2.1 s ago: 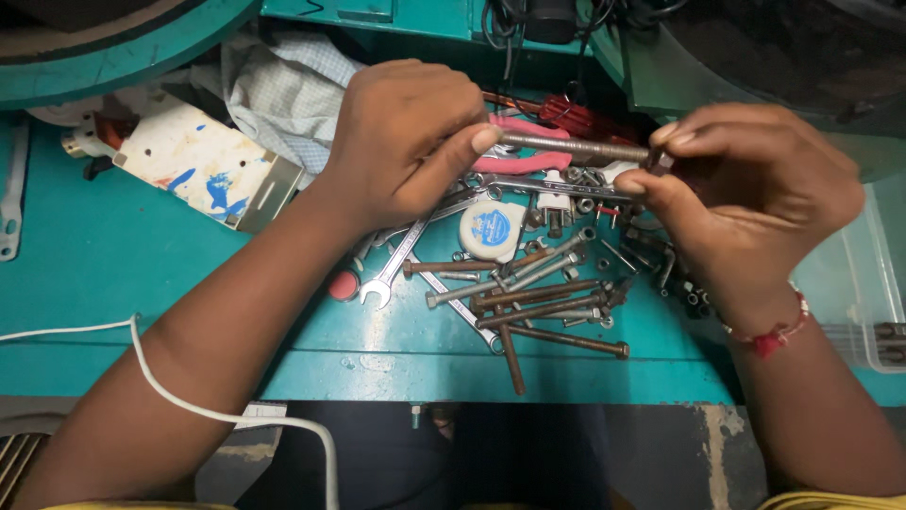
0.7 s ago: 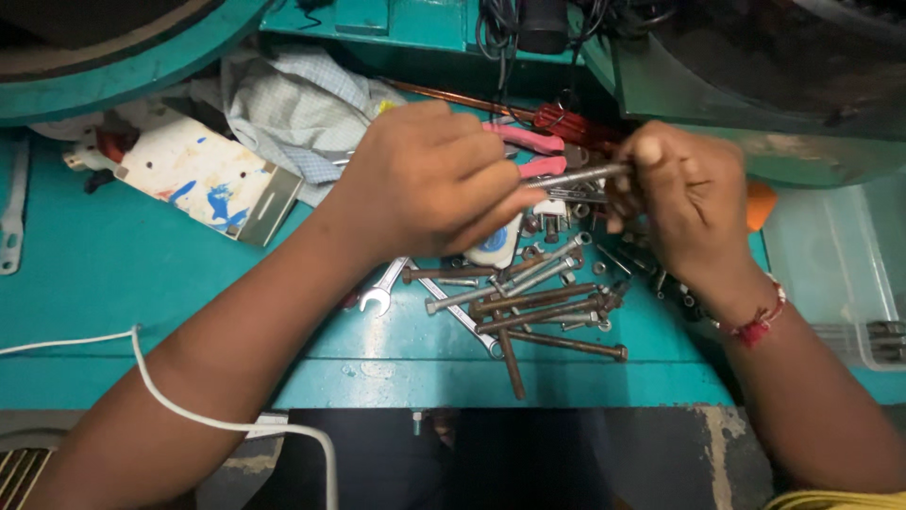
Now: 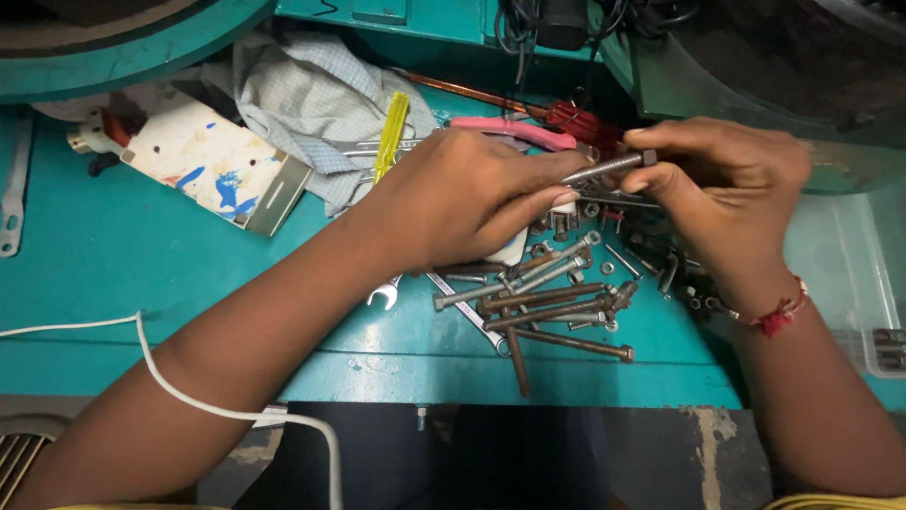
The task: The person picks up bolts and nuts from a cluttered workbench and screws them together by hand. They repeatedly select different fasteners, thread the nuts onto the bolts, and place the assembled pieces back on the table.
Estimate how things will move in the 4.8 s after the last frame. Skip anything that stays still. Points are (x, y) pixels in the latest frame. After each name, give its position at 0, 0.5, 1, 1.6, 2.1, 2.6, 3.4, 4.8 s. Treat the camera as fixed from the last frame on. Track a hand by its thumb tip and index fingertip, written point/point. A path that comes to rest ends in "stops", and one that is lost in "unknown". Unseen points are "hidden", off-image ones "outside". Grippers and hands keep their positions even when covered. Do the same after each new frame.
long steel bolt: (566, 180) (582, 190) (548, 222) (478, 74) (519, 150) (527, 146) (539, 153) (547, 173)
dark hex nut: (648, 157) (668, 178) (642, 208) hidden hidden hidden hidden hidden
rusty hex nut: (543, 226) (543, 226) (543, 226) (543, 226) (543, 228) (642, 170) (622, 148) (635, 170)
left hand: (556, 201)/(583, 165) (575, 206)/(605, 202) (552, 210)/(568, 265) (474, 82)/(494, 100) (521, 164)/(539, 142) (527, 163)/(546, 141) (537, 171)/(558, 133) (541, 185)/(567, 153)
right hand: (632, 159)/(639, 131) (644, 176)/(649, 156) (635, 187)/(658, 185) (605, 271)/(607, 237) (553, 241)/(545, 217) (636, 181)/(640, 148) (618, 159)/(632, 121) (611, 182)/(632, 153)

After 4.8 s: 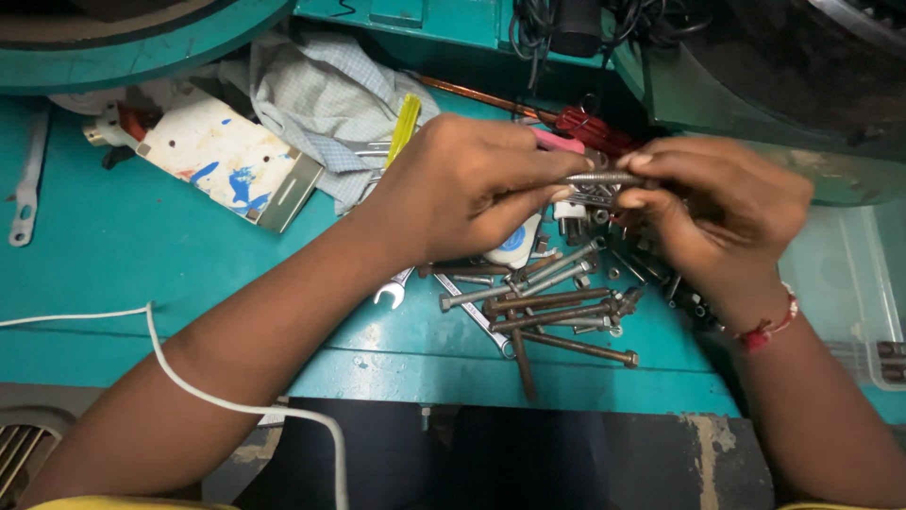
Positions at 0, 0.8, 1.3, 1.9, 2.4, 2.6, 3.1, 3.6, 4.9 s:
long steel bolt: (559, 180) (563, 205) (570, 240) (575, 243) (559, 181) (503, 107) (500, 109) (515, 115) (511, 120)
rusty hex nut: (648, 180) (641, 226) (637, 269) (652, 266) (710, 204) (584, 243) hidden hidden hidden
left hand: (553, 192)/(581, 161) (550, 217)/(579, 190) (571, 243)/(591, 240) (577, 239)/(563, 261) (544, 176)/(539, 223) (499, 101)/(512, 148) (494, 95)/(511, 145) (508, 106)/(514, 155) (507, 111)/(507, 158)
right hand: (624, 191)/(645, 162) (609, 243)/(643, 199) (606, 280)/(655, 239) (637, 260)/(655, 232) (685, 203)/(675, 184) (596, 258)/(596, 237) (654, 272)/(628, 250) (677, 278)/(658, 262) (720, 348)/(732, 309)

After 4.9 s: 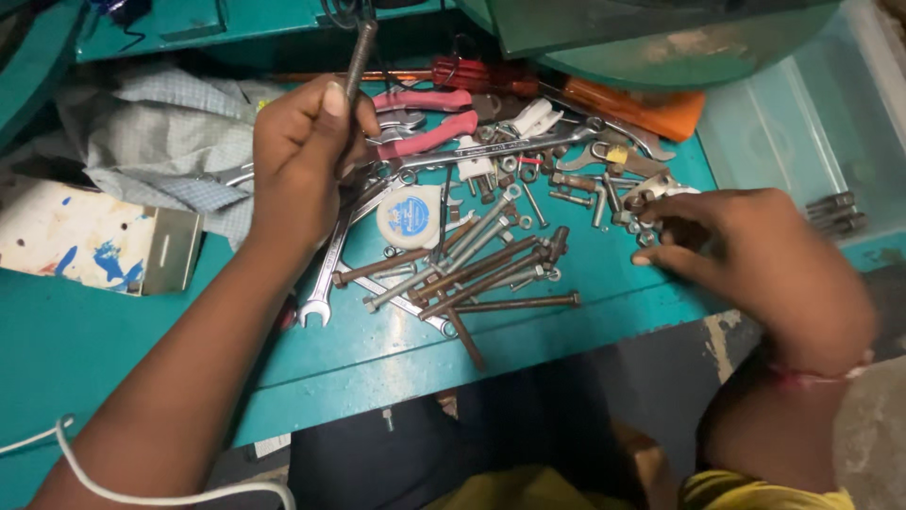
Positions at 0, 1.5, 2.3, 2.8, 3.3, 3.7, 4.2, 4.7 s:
long steel bolt: (348, 99) (373, 132) (354, 134) (378, 127) (372, 125) (373, 137) (376, 129) (392, 123)
silver hex nut: (647, 237) (443, 114) (446, 112) (461, 111) (454, 107) (449, 123) (454, 113) (461, 101)
left hand: (335, 92)/(367, 139) (375, 138)/(371, 128) (251, 81)/(330, 31) (322, 99)/(377, 85) (365, 129)/(383, 109) (377, 142)/(391, 123) (375, 138)/(390, 122) (383, 132)/(401, 108)
right hand: (643, 256)/(648, 214) (452, 120)/(442, 92) (455, 125)/(442, 98) (471, 120)/(461, 87) (460, 116)/(448, 88) (457, 120)/(439, 111) (464, 105)/(438, 101) (473, 93)/(446, 95)

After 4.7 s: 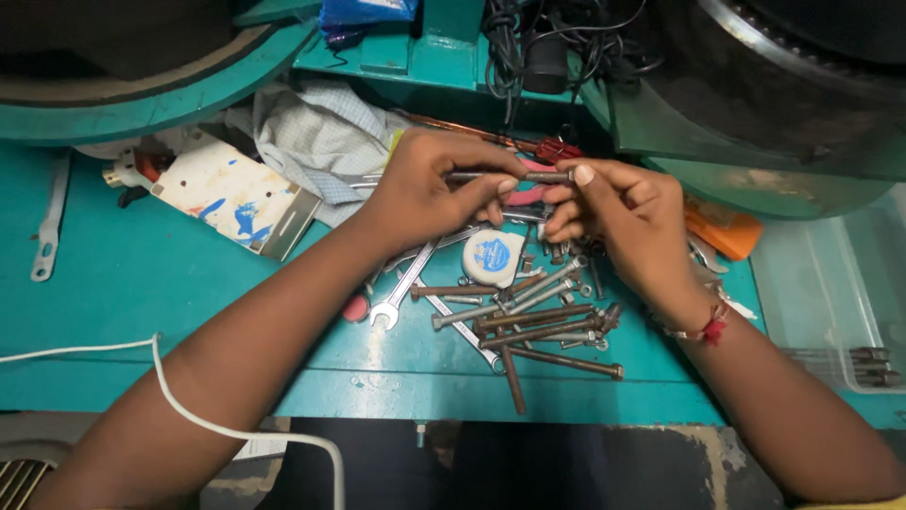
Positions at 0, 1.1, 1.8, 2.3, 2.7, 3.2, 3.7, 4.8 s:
long steel bolt: (510, 177) (506, 187) (515, 181) (519, 185) (524, 195) (513, 171) (509, 175) (505, 188)
silver hex nut: (572, 176) (575, 190) (590, 185) (593, 186) (595, 198) (584, 169) (579, 177) (574, 195)
left hand: (504, 182)/(524, 167) (509, 190)/(524, 178) (504, 180)/(525, 173) (515, 190)/(533, 180) (520, 199)/(538, 193) (502, 171)/(521, 162) (499, 174)/(517, 167) (501, 183)/(509, 183)
right hand: (586, 172)/(557, 168) (572, 193)/(553, 187) (589, 188)/(589, 172) (597, 179)/(589, 189) (609, 164)/(586, 223) (601, 183)/(577, 209) (580, 199)/(576, 201) (577, 196)/(578, 171)

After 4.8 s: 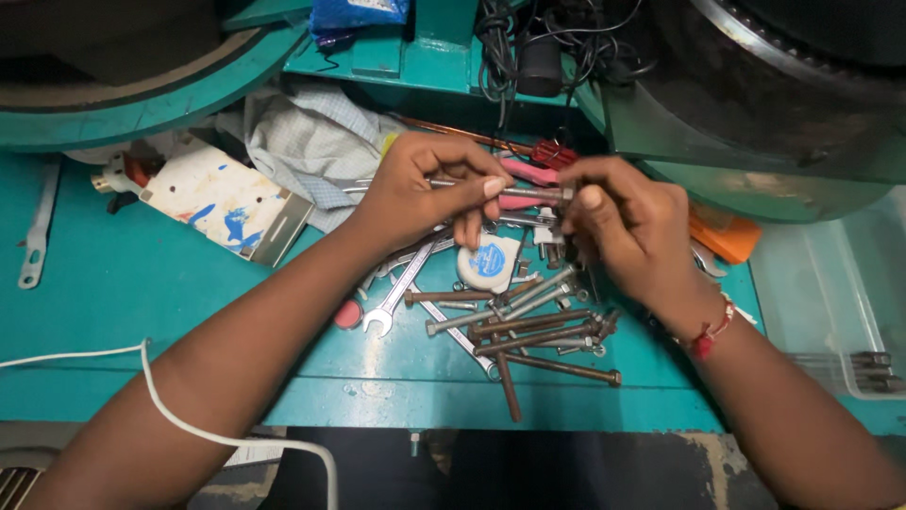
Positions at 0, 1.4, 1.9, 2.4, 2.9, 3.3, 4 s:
silver hex nut: (568, 194) (562, 198) (558, 196) (555, 189) (552, 185) (541, 196) (547, 199)
right hand: (571, 196)/(571, 170) (585, 193)/(562, 181) (557, 208)/(565, 173) (568, 190)/(551, 183) (570, 197)/(571, 177) (543, 216)/(559, 189) (553, 221)/(570, 186)

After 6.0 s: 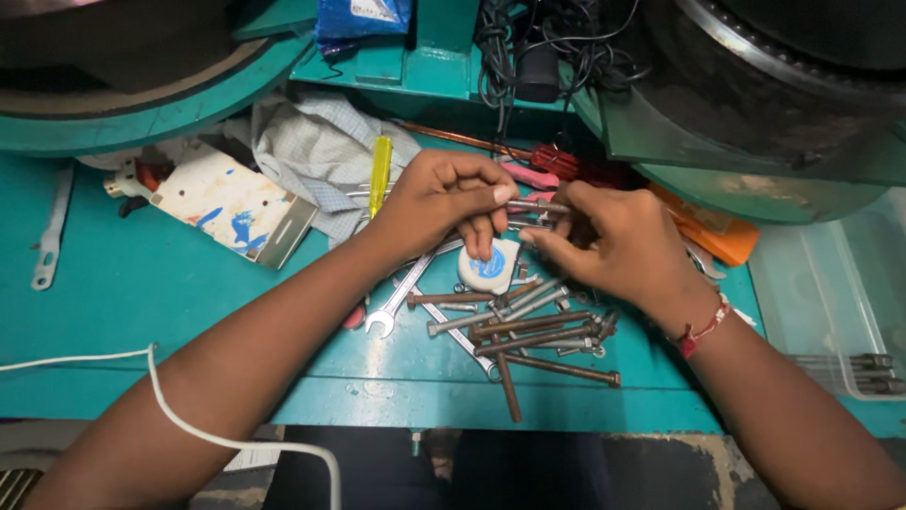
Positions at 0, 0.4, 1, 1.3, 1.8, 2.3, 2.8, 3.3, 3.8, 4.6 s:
silver hex nut: (544, 207) (541, 209) (536, 210) (533, 206) (529, 204) stops
left hand: (501, 193)/(514, 197) (503, 192)/(514, 198) (501, 194)/(511, 200) (501, 193)/(512, 199) (498, 191)/(511, 196) (497, 189)/(510, 194) (495, 190)/(508, 194) (497, 193)/(505, 199) (494, 192)/(505, 196) (492, 174)/(505, 202)
right hand: (536, 232)/(560, 216) (534, 228)/(555, 220) (543, 213)/(546, 225) (542, 208)/(547, 222) (522, 234)/(542, 183) (520, 234)/(547, 166) (518, 241)/(533, 179) (514, 251)/(522, 178) (513, 254)/(534, 154) (516, 250)/(536, 176)

